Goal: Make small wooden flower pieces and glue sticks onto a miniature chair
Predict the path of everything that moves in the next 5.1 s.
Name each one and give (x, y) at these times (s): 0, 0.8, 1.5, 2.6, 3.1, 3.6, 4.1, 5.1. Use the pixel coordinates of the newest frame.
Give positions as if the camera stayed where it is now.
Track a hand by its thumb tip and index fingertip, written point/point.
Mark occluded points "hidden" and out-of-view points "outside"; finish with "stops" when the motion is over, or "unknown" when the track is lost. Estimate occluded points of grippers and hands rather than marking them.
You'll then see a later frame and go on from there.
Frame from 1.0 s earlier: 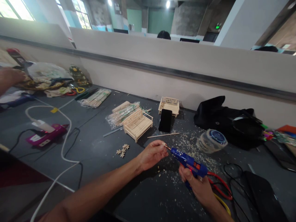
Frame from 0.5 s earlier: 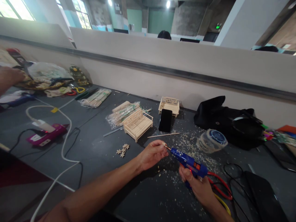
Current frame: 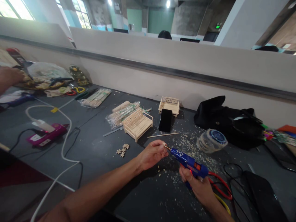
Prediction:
blue hot glue gun: (190, 164) (190, 164) hidden (221, 136) (224, 137) (221, 137) (223, 141) (223, 141)

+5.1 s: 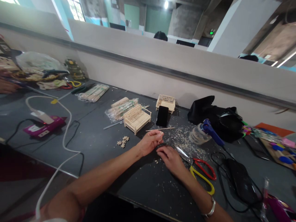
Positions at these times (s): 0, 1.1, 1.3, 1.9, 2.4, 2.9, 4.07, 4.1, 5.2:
small wooden flower piece: (162, 134) (167, 143) (167, 143) stops
left hand: (163, 135)/(161, 136) (168, 145)/(165, 143) stops
right hand: (159, 151)/(156, 154) (170, 146)/(173, 148) (169, 147)/(173, 148) (168, 147)/(173, 149) (168, 147)/(174, 150) (168, 147)/(174, 150) (170, 146)/(175, 153) (170, 146)/(175, 153) (169, 147)/(168, 151)

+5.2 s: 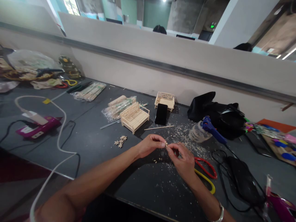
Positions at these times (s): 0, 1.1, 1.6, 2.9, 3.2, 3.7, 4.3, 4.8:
small wooden flower piece: (166, 144) (166, 144) (166, 144) (166, 145) (166, 145) (156, 135) stops
left hand: (167, 146)/(165, 144) (167, 147)/(165, 144) (167, 146)/(165, 145) (167, 147)/(165, 145) (167, 147)/(165, 146) (158, 138)/(157, 139) (156, 139)/(156, 139) (158, 139)/(158, 140)
right hand: (168, 147)/(166, 150) (168, 145)/(168, 150) (168, 145)/(168, 149) (166, 146)/(167, 149) (167, 146)/(167, 150) (165, 149)/(164, 150) (159, 153)/(159, 158) (159, 153)/(158, 158)

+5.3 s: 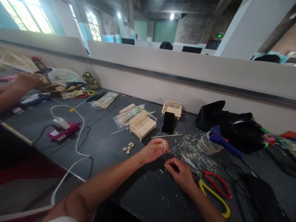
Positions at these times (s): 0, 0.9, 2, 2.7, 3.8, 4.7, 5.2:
small wooden flower piece: (164, 144) (170, 148) (171, 148) (172, 152) (171, 158) stops
left hand: (165, 146)/(164, 148) (170, 149)/(168, 149) (171, 150)/(169, 148) (173, 154)/(171, 152) (173, 160)/(171, 157) stops
right hand: (165, 163)/(164, 168) (174, 156)/(172, 155) (175, 154)/(174, 154) (175, 157)/(174, 153) (171, 161)/(169, 154) (172, 160)/(167, 156) (172, 160)/(168, 157)

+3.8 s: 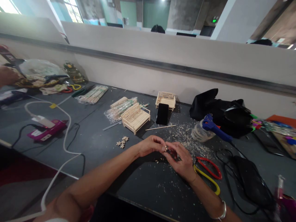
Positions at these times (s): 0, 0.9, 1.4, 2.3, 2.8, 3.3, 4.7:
left hand: (167, 150)/(166, 148) (167, 151)/(166, 149) (167, 151)/(166, 149) (168, 144)/(166, 144) stops

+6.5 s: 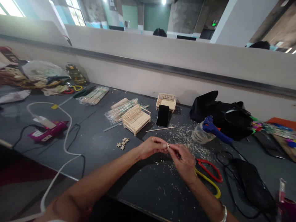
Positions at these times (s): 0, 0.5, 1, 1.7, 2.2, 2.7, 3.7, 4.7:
small wooden flower piece: (168, 146) (168, 144) (171, 139) (176, 141) (176, 142) (174, 142) (169, 144) (166, 145)
left hand: (168, 146)/(168, 146) (168, 145)/(168, 145) (168, 144)/(171, 140) (171, 152)/(177, 141) (171, 154)/(177, 142) (168, 145)/(170, 143) (171, 146)/(169, 145) (167, 148)/(169, 143)
right hand: (170, 148)/(166, 147) (170, 148)/(169, 143) (173, 145)/(172, 147) (175, 143)/(173, 145) (176, 143)/(174, 145) (175, 143)/(173, 145) (170, 146)/(167, 147) (169, 146)/(167, 147)

